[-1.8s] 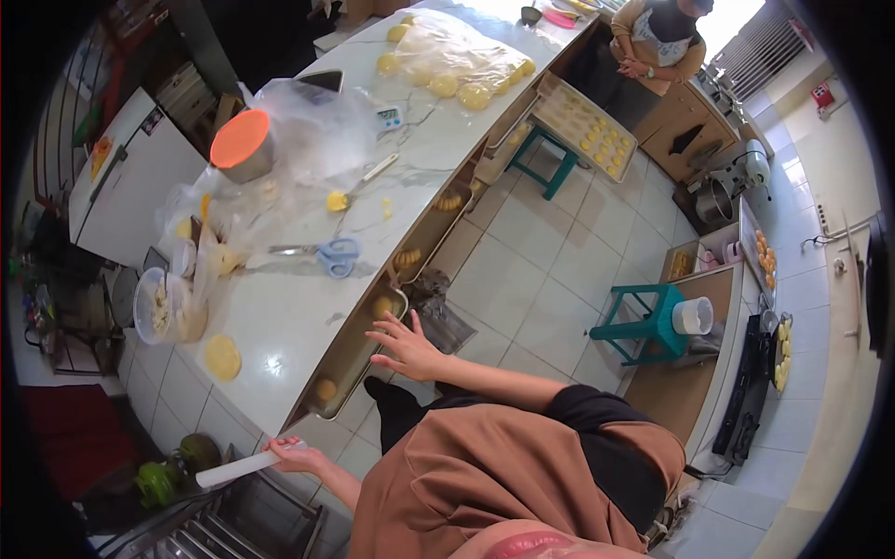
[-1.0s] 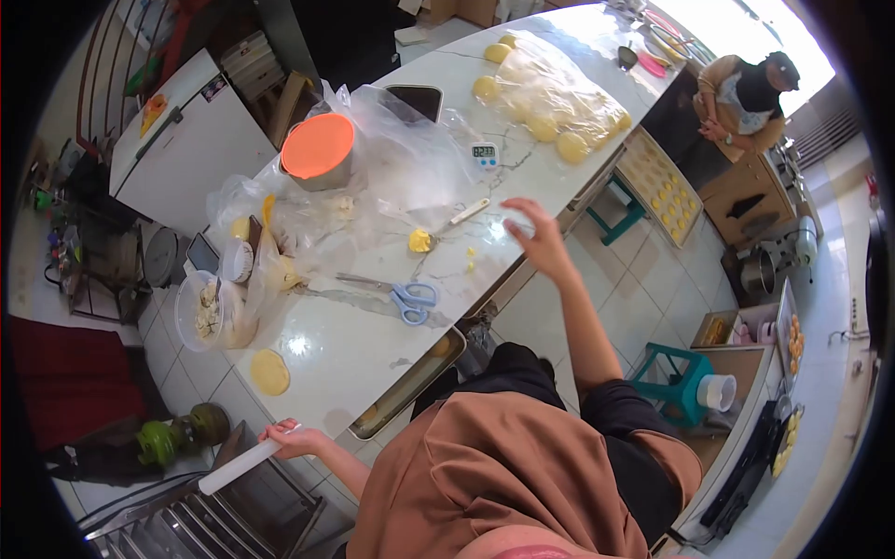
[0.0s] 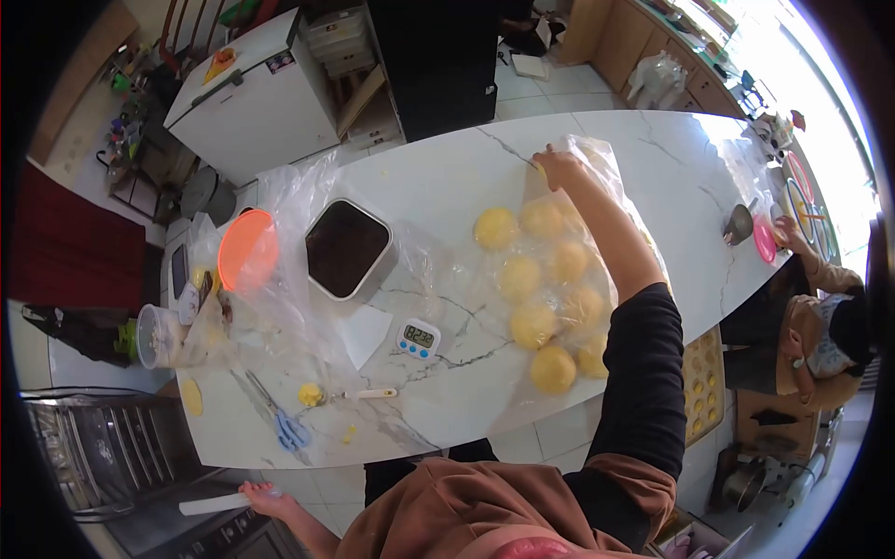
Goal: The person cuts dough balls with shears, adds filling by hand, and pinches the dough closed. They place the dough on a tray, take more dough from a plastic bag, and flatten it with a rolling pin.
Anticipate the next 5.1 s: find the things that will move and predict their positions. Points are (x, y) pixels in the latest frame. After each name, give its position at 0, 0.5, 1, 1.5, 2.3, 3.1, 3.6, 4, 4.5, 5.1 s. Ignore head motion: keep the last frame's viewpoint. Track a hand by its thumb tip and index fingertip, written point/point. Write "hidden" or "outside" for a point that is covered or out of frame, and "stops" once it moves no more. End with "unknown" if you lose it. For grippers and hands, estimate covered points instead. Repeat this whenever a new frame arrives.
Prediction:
white rolling pin: (224, 503) (225, 510) (170, 470) (188, 462) (215, 430) (212, 465) (175, 458) (159, 462) stops
yellow dough piece: (543, 166) (547, 151) (212, 464) (195, 467) (226, 446) (216, 452) (228, 448) (202, 453) (205, 402) (212, 396)
left hand: (243, 484)/(246, 486) (231, 490)/(240, 500) (189, 474)/(189, 472) (193, 469)/(184, 455) (199, 422)/(204, 423) (211, 465)/(205, 461) (182, 468)/(179, 468) stops
right hand: (557, 189)/(540, 163) (579, 157)/(558, 135) (225, 475)/(205, 450) (206, 467)/(184, 448) (216, 422)/(230, 427) (213, 457)/(213, 442) (224, 451)/(222, 442) (189, 452)/(188, 444) (204, 430)/(205, 410) (200, 402)/(194, 380)

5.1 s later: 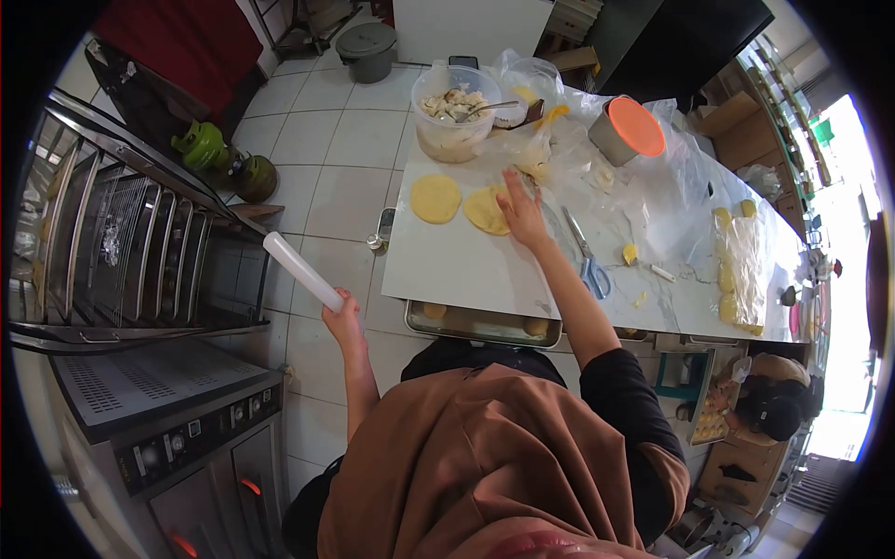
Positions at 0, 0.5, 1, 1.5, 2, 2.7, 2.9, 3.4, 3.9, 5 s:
white rolling pin: (305, 273) (314, 258) (380, 239) (559, 281) (577, 323) (548, 356) (491, 361) (329, 299) (506, 292) (500, 275)
yellow dough piece: (747, 208) (747, 208) (747, 208) (747, 208) (747, 208) (768, 183) (780, 177) (538, 269) (504, 278) (500, 270)
left hand: (353, 299)/(345, 296) (360, 287)/(353, 284) (421, 266)/(413, 258) (575, 283)/(570, 285) (588, 318)/(581, 318) (562, 335)/(558, 341) (513, 335)/(509, 338) (382, 316)/(376, 313) (486, 309)/(481, 290) (473, 262)/(469, 256)
right hand: (495, 205)/(502, 178) (465, 221)/(485, 184) (556, 240)/(554, 203) (746, 210)/(752, 203) (768, 215)/(767, 213) (773, 185)/(774, 180) (795, 188)/(786, 173) (548, 290)/(531, 250) (529, 296)/(535, 264) (530, 278)/(535, 264)

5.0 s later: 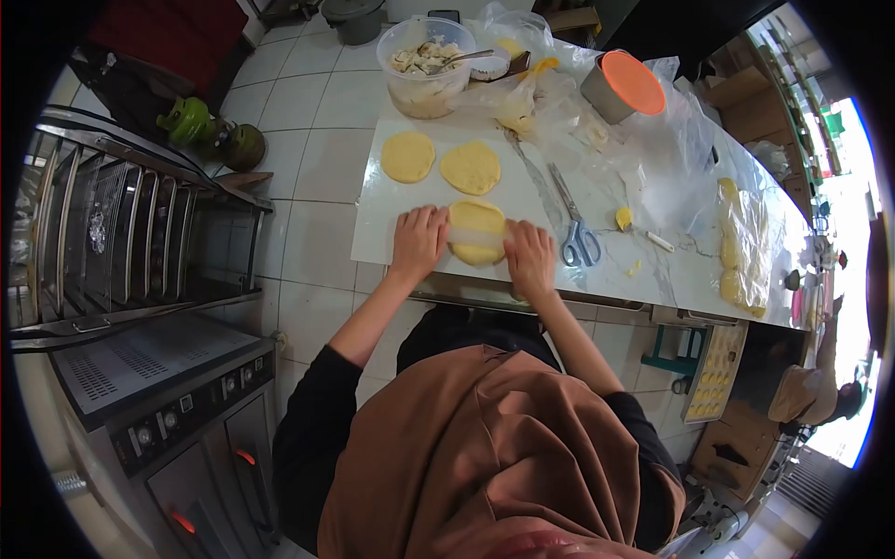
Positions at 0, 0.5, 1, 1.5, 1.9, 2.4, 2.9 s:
white rolling pin: (474, 238) (459, 270) (314, 260) (284, 259) (289, 252) (327, 250) (466, 299)
yellow dough piece: (475, 232) (477, 233) (480, 247) (513, 225) stops
left hand: (444, 223)/(441, 217) (414, 271)/(413, 261) (312, 278)/(303, 278) (316, 272)/(307, 269) (331, 261)/(320, 255) (374, 245)/(360, 238) (499, 268)/(487, 269)
right hand: (507, 242)/(513, 226) (512, 226)/(522, 205) (493, 247)/(497, 234) (505, 277)/(517, 236) (495, 242)/(515, 203) (614, 259)/(639, 217) (771, 241)/(765, 241)

